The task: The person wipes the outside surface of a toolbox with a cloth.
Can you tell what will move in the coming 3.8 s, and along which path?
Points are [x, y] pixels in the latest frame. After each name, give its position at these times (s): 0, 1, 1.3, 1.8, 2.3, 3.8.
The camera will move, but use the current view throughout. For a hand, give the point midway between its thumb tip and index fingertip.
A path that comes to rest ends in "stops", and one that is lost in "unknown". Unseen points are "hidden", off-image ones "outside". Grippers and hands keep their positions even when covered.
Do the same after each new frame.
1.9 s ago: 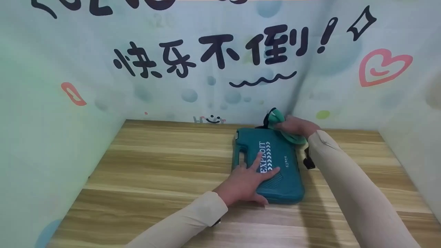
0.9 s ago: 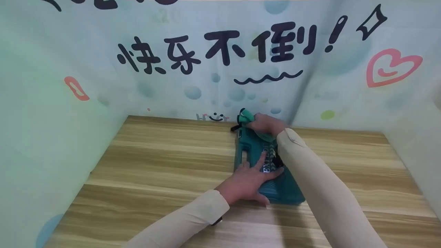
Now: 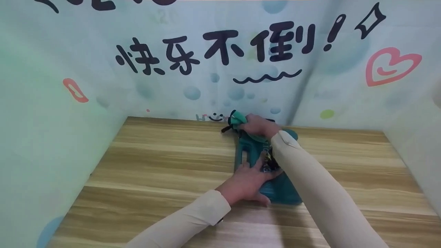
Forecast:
green cloth with black trim: [245, 126] [284, 125] [292, 129] [307, 146] [309, 157] [247, 209]
left hand: [277, 180] [276, 180] [277, 179] [277, 178] [266, 175] [260, 169]
right hand: [241, 121] [275, 121] [285, 123] [297, 137] [303, 155] [235, 213]

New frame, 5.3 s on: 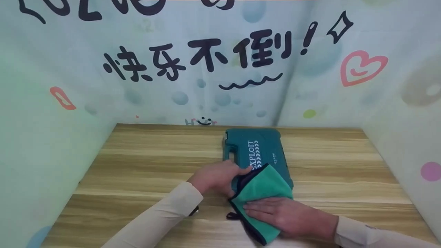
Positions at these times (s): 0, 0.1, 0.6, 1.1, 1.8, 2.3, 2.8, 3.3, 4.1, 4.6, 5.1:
green cloth with black trim: [260, 203] [256, 203] [237, 208] [246, 205] [278, 201] [273, 200] [249, 202] [241, 205] [280, 202] [275, 202] [247, 202]
left hand: [243, 176] [243, 175] [239, 174] [240, 181] [242, 178] [243, 177] [235, 182] [235, 184] [243, 178] [243, 178] [235, 183]
right hand: [252, 214] [246, 214] [229, 214] [236, 212] [273, 213] [267, 212] [240, 214] [230, 214] [273, 218] [268, 217] [238, 214]

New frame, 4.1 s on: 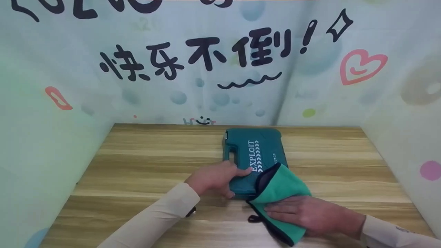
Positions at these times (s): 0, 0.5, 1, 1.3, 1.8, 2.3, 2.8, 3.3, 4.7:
teal plastic toolbox: [258, 163] [258, 163] [258, 163] [258, 163] [258, 163] [258, 163] [258, 163] [256, 163] [226, 161]
green cloth with black trim: [280, 203] [275, 202] [246, 203] [237, 204] [237, 205] [258, 184] [299, 145] [334, 138] [330, 147]
left hand: [242, 178] [242, 178] [235, 183] [234, 184] [235, 182] [230, 162] [221, 150] [226, 154] [218, 139]
right hand: [273, 218] [267, 217] [237, 214] [226, 216] [229, 216] [261, 180] [309, 128] [339, 120] [338, 132]

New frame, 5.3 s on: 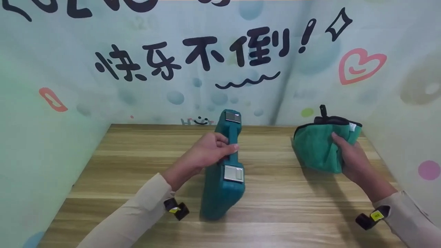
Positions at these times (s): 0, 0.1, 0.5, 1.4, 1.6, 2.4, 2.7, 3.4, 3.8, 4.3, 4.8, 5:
teal plastic toolbox: [225, 165] [226, 166] [234, 169] [248, 172] [250, 173] [252, 175] [256, 173] [257, 174] [258, 170] [256, 165] stops
green cloth with black trim: [325, 144] [324, 144] [326, 144] [324, 144] [323, 145] [317, 146] [315, 145] [302, 138] [276, 142] [277, 140] [273, 137] [269, 136]
left hand: [233, 141] [236, 141] [253, 148] [281, 166] [282, 168] [283, 172] [287, 172] [264, 193] [264, 188] [261, 185] [258, 185] unknown
right hand: [331, 127] [330, 127] [333, 128] [332, 128] [329, 129] [323, 130] [318, 129] [302, 130] [269, 140] [268, 132] [261, 129] [255, 128]

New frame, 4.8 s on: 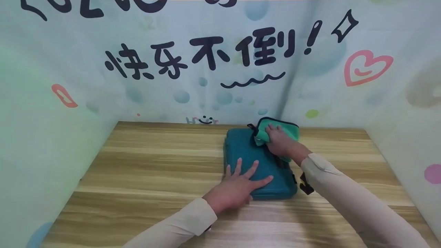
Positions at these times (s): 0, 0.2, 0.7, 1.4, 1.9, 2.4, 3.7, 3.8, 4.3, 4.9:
green cloth with black trim: [277, 137] [273, 136] [242, 134] [239, 136] [266, 134] [268, 134] [271, 148] [271, 150] [274, 151] [277, 144]
right hand: [265, 129] [259, 128] [229, 130] [229, 136] [257, 128] [259, 126] [266, 153] [267, 155] [274, 154] [277, 146]

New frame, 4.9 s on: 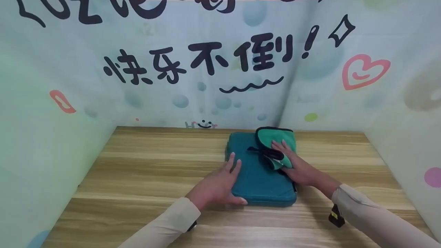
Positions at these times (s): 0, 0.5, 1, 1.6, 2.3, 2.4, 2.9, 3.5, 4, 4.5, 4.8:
green cloth with black trim: [276, 148] [276, 160] [269, 179] [258, 178] [252, 150] [252, 149] [252, 148] [247, 161] [249, 177] [251, 177] [254, 163]
left hand: [243, 175] [244, 175] [242, 175] [240, 173] [243, 172] [243, 172] [238, 171] [235, 175] [228, 178] [234, 179] [239, 175]
right hand: [276, 150] [273, 166] [263, 187] [246, 186] [243, 154] [243, 152] [244, 150] [239, 169] [241, 188] [243, 187] [251, 172]

